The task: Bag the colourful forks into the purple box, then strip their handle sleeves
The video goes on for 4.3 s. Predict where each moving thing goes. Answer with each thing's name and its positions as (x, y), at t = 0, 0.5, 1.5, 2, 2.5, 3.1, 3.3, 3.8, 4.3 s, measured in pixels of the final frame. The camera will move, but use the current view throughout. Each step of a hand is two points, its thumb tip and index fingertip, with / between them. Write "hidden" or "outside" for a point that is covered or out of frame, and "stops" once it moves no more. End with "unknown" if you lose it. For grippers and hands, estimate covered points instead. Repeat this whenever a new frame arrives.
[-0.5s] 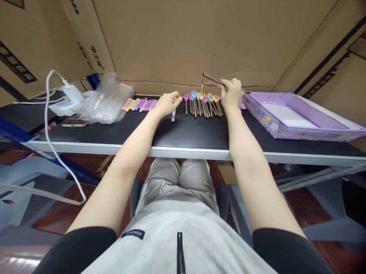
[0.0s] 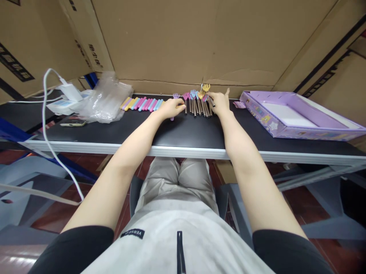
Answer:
purple fork with purple sleeve: (174, 107) (174, 107) (174, 107) (174, 107) (175, 101) (195, 103) (194, 104) (192, 105) (190, 104)
left hand: (183, 107)/(183, 109) (171, 104)/(177, 96) (144, 93)/(142, 84) (160, 95)/(162, 91) (172, 105)/(171, 101) (181, 105)/(183, 103) (182, 107)/(184, 105) stops
right hand: (209, 101)/(202, 97) (206, 106)/(203, 101) (208, 107)/(203, 101) (206, 104)/(203, 101) (206, 104)/(202, 99) (187, 102)/(181, 101) (187, 105)/(184, 106) stops

